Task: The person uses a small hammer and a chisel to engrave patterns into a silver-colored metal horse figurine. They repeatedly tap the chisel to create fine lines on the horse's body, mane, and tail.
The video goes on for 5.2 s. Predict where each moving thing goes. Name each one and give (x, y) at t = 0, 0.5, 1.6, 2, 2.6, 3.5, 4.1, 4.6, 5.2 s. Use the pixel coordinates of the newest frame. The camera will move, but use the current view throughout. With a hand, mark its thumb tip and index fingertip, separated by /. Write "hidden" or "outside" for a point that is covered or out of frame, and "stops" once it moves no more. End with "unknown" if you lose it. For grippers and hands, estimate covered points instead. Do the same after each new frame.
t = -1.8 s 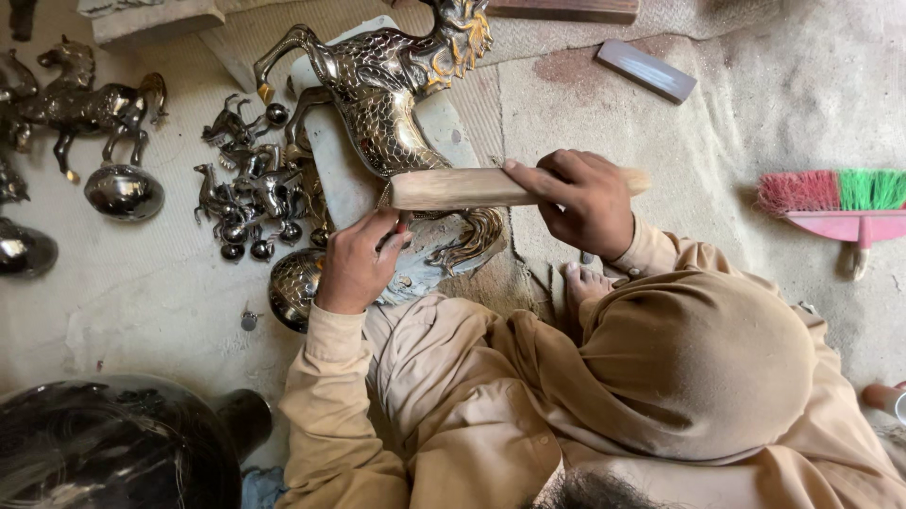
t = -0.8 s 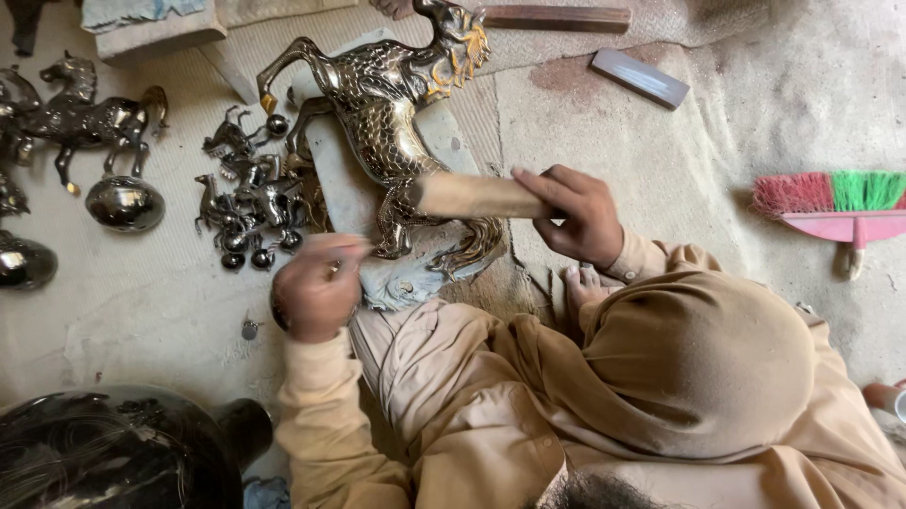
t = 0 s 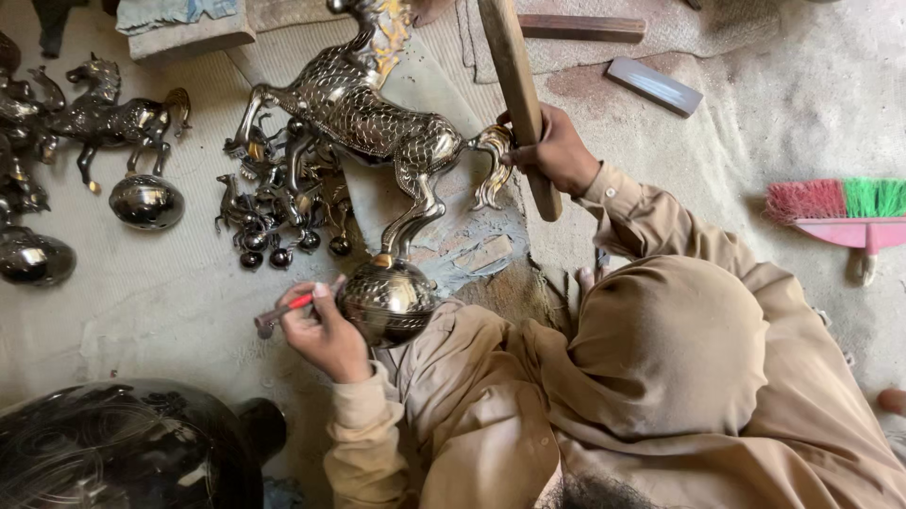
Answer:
large engraved metal horse figurine: (374, 127) (384, 174) (393, 188) stops
wooden mallet stick: (518, 99) (544, 130) (572, 179) (589, 174) (593, 168) (581, 170) (571, 183) (581, 204) (575, 215)
small chisel with red band: (294, 304) (389, 292) (453, 217) (450, 217) (450, 218) (459, 223) (461, 229) (467, 233) (473, 242)
left hand: (318, 286)/(314, 286) (400, 289)/(392, 273) (466, 225)/(452, 211) (462, 228)/(449, 208) (463, 231)/(455, 203) (468, 243)/(468, 204) (468, 249)/(475, 211) (467, 254)/(464, 221) (471, 256)/(480, 225)
right hand: (507, 158)/(505, 126) (522, 171)/(529, 143) (605, 206)/(584, 153) (607, 180)/(574, 150) (602, 168)/(557, 143) (616, 199)/(580, 141) (610, 217)/(581, 158) (610, 226)/(579, 185) (603, 230)/(579, 198)

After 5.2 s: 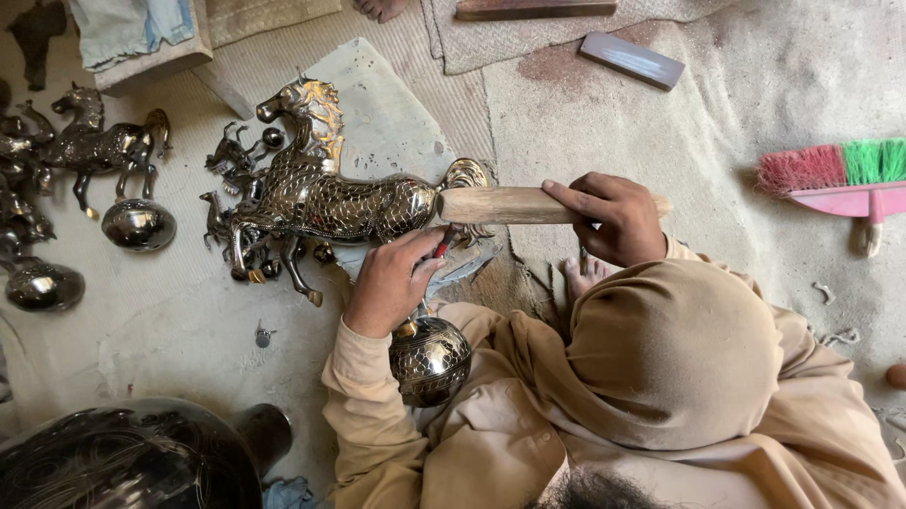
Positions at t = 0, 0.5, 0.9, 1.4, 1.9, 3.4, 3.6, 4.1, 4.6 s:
large engraved metal horse figurine: (348, 206) (348, 206) (348, 206) (328, 191) (369, 197) stops
wooden mallet stick: (545, 205) (561, 206) (513, 170) (475, 84) (538, 117) (568, 156) (577, 159) (577, 180) (588, 202)
small chisel with red band: (442, 246) (445, 252) (330, 316) (397, 298) (397, 240) (466, 191) (469, 193) (470, 202) (465, 204)
left hand: (441, 260)/(446, 228) (440, 264)/(449, 231) (351, 308)/(336, 295) (416, 297)/(406, 287) (417, 241)/(402, 229) (471, 210)/(468, 175) (475, 213)/(474, 178) (475, 220)/(478, 185) (472, 223)/(468, 188)
right hand: (577, 217)/(545, 189) (578, 219)/(567, 179) (517, 216)/(514, 186) (469, 141)/(479, 126) (536, 161)/(540, 143) (594, 197)/(573, 124) (596, 203)/(579, 130) (604, 204)/(581, 145) (604, 223)/(574, 162)

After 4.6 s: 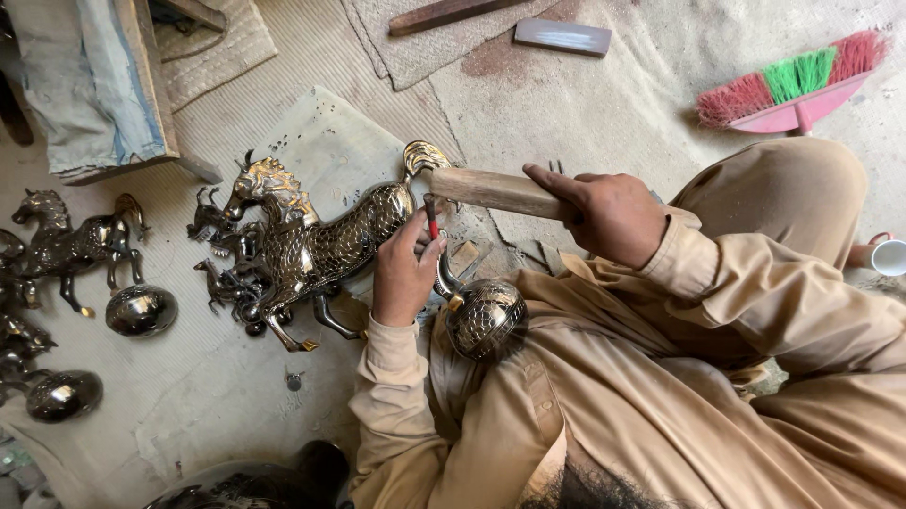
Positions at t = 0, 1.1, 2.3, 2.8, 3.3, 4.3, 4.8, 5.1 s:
wooden mallet stick: (549, 199) (532, 188) (544, 195) (530, 185) (537, 192) (530, 190) (534, 196) (545, 193)
small chisel with red band: (433, 225) (434, 231) (431, 239) (432, 244) (430, 245) (430, 253) (428, 254) (427, 259)
left hand: (444, 241)/(432, 209) (444, 244)/(432, 214) (442, 253)/(432, 225) (444, 255)/(432, 229) (443, 256)/(429, 235) (440, 263)/(428, 240) stops
right hand: (568, 215)/(527, 166) (559, 212)/(521, 157) (558, 200)/(504, 165) (546, 193)/(496, 144) (544, 199)/(496, 165) (538, 193)/(490, 155) (546, 198)/(481, 170) (557, 191)/(490, 167)

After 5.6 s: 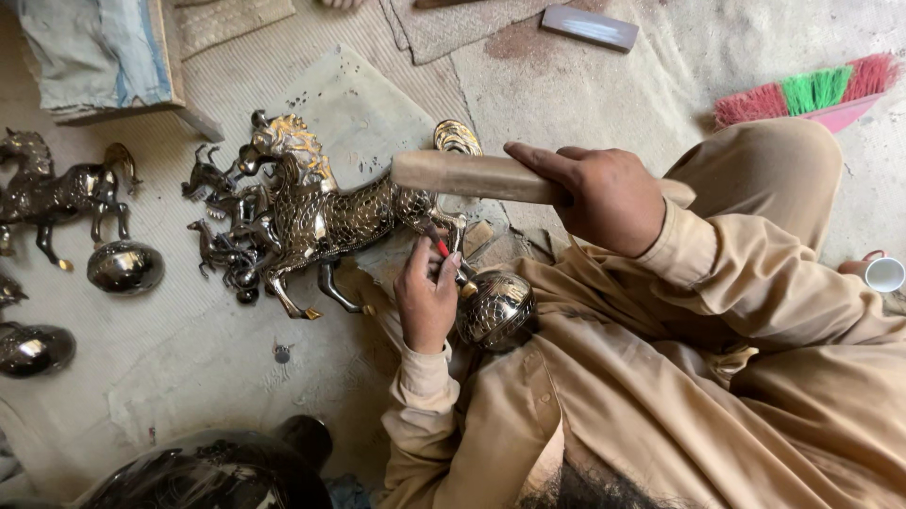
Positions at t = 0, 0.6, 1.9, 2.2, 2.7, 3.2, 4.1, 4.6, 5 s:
large engraved metal horse figurine: (353, 213) (353, 213) (380, 211) (425, 212) (481, 252) (483, 249) (468, 267) stops
wooden mallet stick: (538, 181) (555, 198) (505, 98) (543, 98) (540, 88) (629, 2) (630, 115) (530, 185) (493, 191)
small chisel with red band: (440, 246) (444, 247) (251, 288) (318, 313) (406, 327) (415, 334) (429, 311) (424, 263) (424, 256)
left hand: (454, 258)/(444, 239) (455, 257)/(446, 236) (267, 289)/(280, 287) (334, 315)/(344, 310) (418, 333)/(425, 329) (424, 343)/(433, 334) (437, 320)/(436, 298) (445, 271)/(420, 252) (445, 269)/(428, 240)
right hand: (556, 188)/(507, 139) (558, 195)/(502, 164) (481, 129)/(492, 104) (521, 125)/(529, 106) (548, 130)/(554, 110) (588, 32)/outside (610, 161)/(631, 122) (581, 206)/(535, 162) (543, 195)/(485, 175)

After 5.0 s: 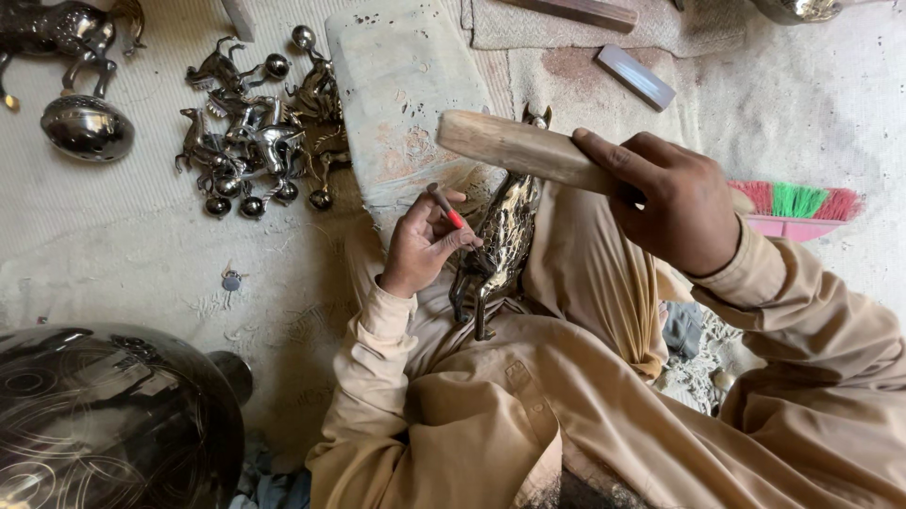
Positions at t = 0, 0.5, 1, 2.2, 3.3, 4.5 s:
wooden mallet stick: (573, 161) (582, 171) (612, 186) (615, 182) (630, 193) (625, 209)
small chisel with red band: (453, 216) (457, 220) (459, 222) (465, 224) (474, 227) (484, 228)
left hand: (470, 235)/(462, 202) (470, 238)/(466, 209) (471, 239)/(463, 213) (479, 242)/(468, 216) (487, 245)/(477, 223) (494, 248)/(490, 226)
right hand: (614, 181)/(578, 141) (595, 177)/(555, 151) (605, 177)/(564, 151) (610, 171)/(569, 150) (625, 189)/(589, 156) (634, 228)/(618, 182)

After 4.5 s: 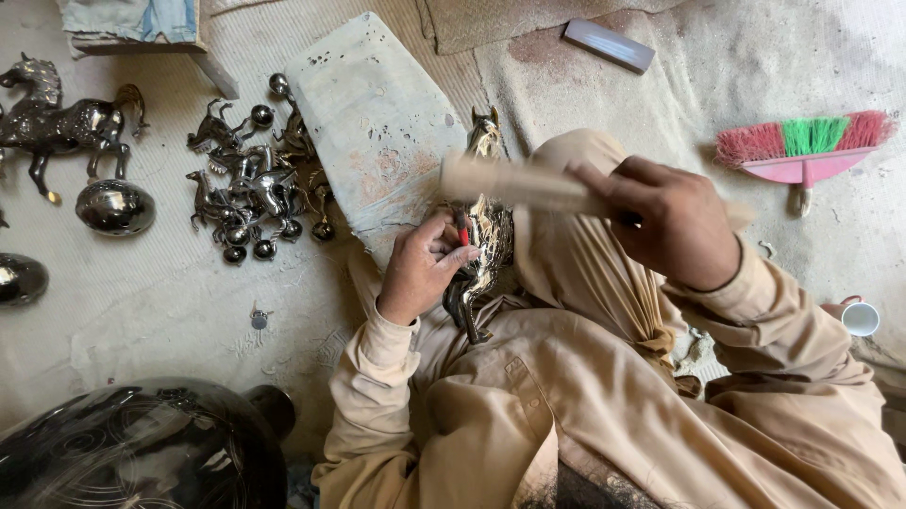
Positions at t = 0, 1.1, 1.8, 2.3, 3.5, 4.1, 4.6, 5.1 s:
wooden mallet stick: (590, 195) (607, 206) (624, 214) (611, 233) (621, 254) (612, 270) (621, 264) (620, 270)
small chisel with red band: (463, 233) (481, 233) (497, 240) (505, 238) (522, 247) stops
left hand: (477, 250)/(469, 230) (489, 253)/(486, 220) (497, 259)/(499, 218) (503, 260)/(508, 219) (512, 268)/(531, 233) (515, 274)/(536, 238) stops
right hand: (606, 212)/(576, 170) (632, 230)/(606, 176) (639, 261)/(626, 199) (637, 272)/(626, 213) (629, 307)/(639, 249) (629, 316)/(637, 256) (629, 325)/(638, 264) (628, 326)/(639, 277)

